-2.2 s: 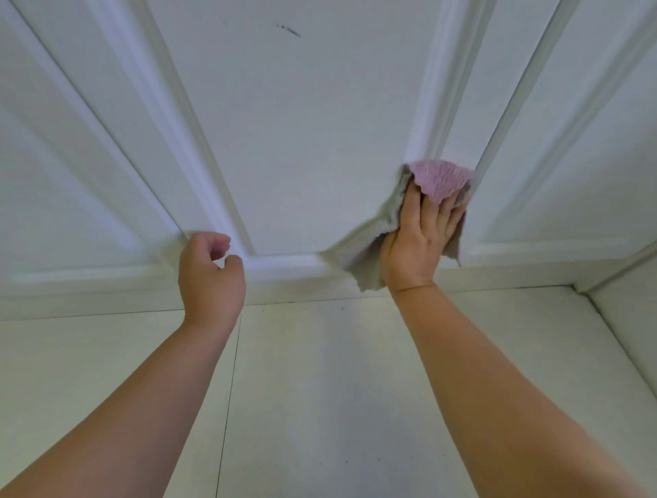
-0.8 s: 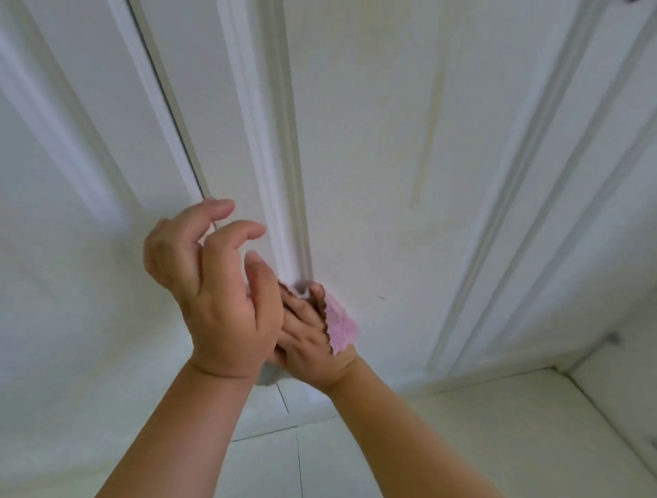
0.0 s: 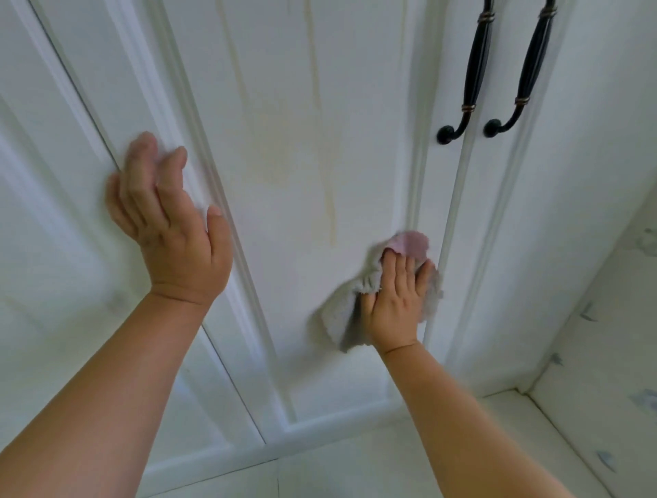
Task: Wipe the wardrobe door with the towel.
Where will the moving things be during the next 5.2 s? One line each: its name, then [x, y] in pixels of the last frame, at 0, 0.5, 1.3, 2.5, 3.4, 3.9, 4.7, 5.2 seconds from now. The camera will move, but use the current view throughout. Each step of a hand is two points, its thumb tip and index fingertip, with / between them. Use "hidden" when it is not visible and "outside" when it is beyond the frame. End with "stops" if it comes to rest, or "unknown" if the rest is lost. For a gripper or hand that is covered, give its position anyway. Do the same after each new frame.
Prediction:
grey and pink towel: [380, 287] [369, 300] [362, 236] [257, 220] [240, 180] [342, 109] [370, 57] [363, 165]
left hand: [206, 204]/[175, 154] [207, 199]/[163, 144] [211, 197]/[171, 142] [154, 154]/[127, 86] outside outside outside outside
right hand: [373, 274]/[398, 241] [346, 291]/[356, 260] [345, 213]/[384, 181] [220, 214]/[213, 164] [198, 155]/[179, 109] [307, 95]/[313, 15] outside [347, 154]/[392, 97]

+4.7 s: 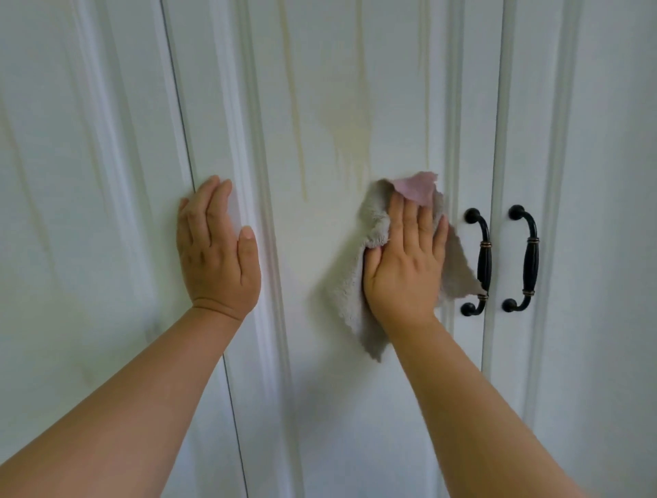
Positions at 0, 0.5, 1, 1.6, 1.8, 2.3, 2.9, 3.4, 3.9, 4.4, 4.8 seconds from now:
grey and pink towel: [402, 262] [399, 330] [410, 275] [404, 229] [406, 261] [328, 251] [387, 251] [300, 208] [276, 174] [287, 232] [284, 153]
left hand: [240, 221]/[223, 184] [242, 223]/[219, 183] [246, 223]/[219, 182] [246, 223]/[217, 183] [249, 224]/[224, 184] [240, 218]/[220, 178] [216, 170]/[197, 132] [218, 172]/[199, 133] [213, 170]/[197, 133] [209, 179]/[195, 133] [205, 167]/[189, 123]
right hand: [380, 231]/[406, 192] [385, 320]/[421, 280] [403, 263]/[420, 223] [378, 219]/[422, 172] [388, 246]/[424, 197] [271, 249]/[317, 184] [347, 192]/[370, 173] [294, 186]/[298, 147] [281, 210]/[247, 173] [293, 271]/[254, 233] [291, 202]/[264, 150]

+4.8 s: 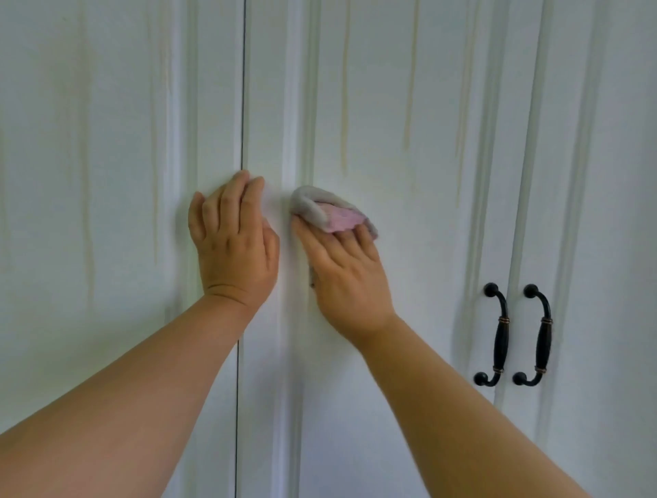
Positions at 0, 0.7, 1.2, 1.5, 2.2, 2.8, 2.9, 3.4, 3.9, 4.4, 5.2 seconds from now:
grey and pink towel: [331, 216] [464, 186] [477, 168] [476, 162] [378, 172] [339, 145] [345, 127] [381, 53] [334, 62] [412, 2] [471, 56]
left hand: [257, 220]/[251, 180] [312, 203]/[291, 158] [313, 204]/[290, 159] [314, 193]/[293, 166] [292, 140]/[290, 124] [301, 131]/[284, 115] [309, 130]/[289, 116] [312, 123]/[287, 104] [299, 120]/[269, 89] [298, 126]/[278, 76] [326, 89]/[299, 29]
right hand: [330, 259]/[313, 212] [446, 218]/[450, 178] [460, 209]/[459, 167] [447, 207]/[456, 156] [365, 201]/[359, 168] [314, 196]/[310, 148] [327, 185]/[317, 137] [350, 114]/[350, 65] [297, 121]/[302, 65] [372, 48]/outside [439, 80]/[453, 32]

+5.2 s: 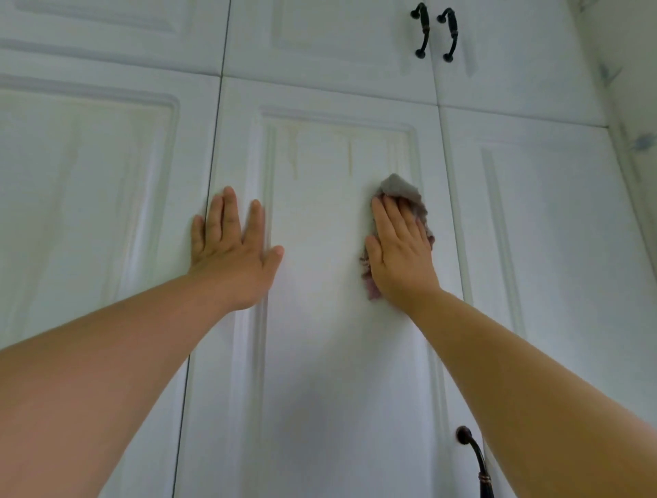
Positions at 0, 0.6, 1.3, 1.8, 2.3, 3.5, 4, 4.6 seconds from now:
grey and pink towel: [397, 216] [391, 251] [399, 150] [351, 138] [404, 144] [348, 125] [336, 128] [362, 66]
left hand: [277, 244]/[253, 199] [274, 249]/[251, 209] [268, 101]/[270, 67] [268, 110]/[268, 72] [267, 108]/[268, 76] [300, 92]/[319, 141] [292, 100]/[289, 106] [381, 28]/[330, 93]
right hand: [374, 234]/[380, 198] [399, 246]/[406, 218] [390, 154]/[397, 147] [347, 141]/[333, 138] [401, 165]/[391, 147] [350, 109]/[338, 126] [400, 127]/[397, 143] [356, 58]/[352, 76]

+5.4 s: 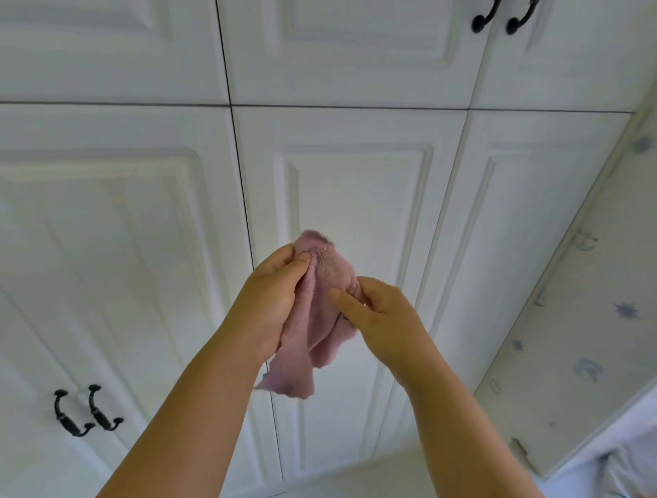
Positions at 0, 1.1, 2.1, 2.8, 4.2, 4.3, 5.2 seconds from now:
grey and pink towel: [313, 306] [426, 170] [312, 175] [408, 123] [351, 175] [347, 178] [410, 181]
left hand: [308, 255]/[328, 250] [273, 151]/[270, 114] [235, 140]/[245, 114] [263, 146]/[265, 106] unknown
right hand: [333, 290]/[342, 310] [426, 186]/[425, 171] [317, 197]/[301, 186] [404, 123]/[394, 114] unknown

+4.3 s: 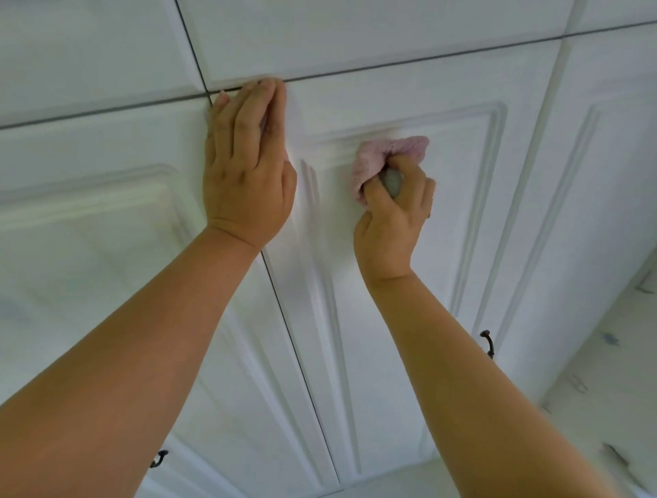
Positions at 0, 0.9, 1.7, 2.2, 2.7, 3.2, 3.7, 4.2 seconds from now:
grey and pink towel: [383, 166] [478, 159] [250, 150] outside outside [124, 198] [27, 232] [165, 192]
left hand: [256, 142]/[258, 79] [265, 143]/[268, 82] outside/[9, 221] outside outside outside outside outside
right hand: [377, 205]/[364, 175] [477, 173]/[455, 154] [223, 183]/[218, 150] outside outside [116, 213]/[129, 210] [48, 253]/[22, 246] [165, 221]/[154, 213]

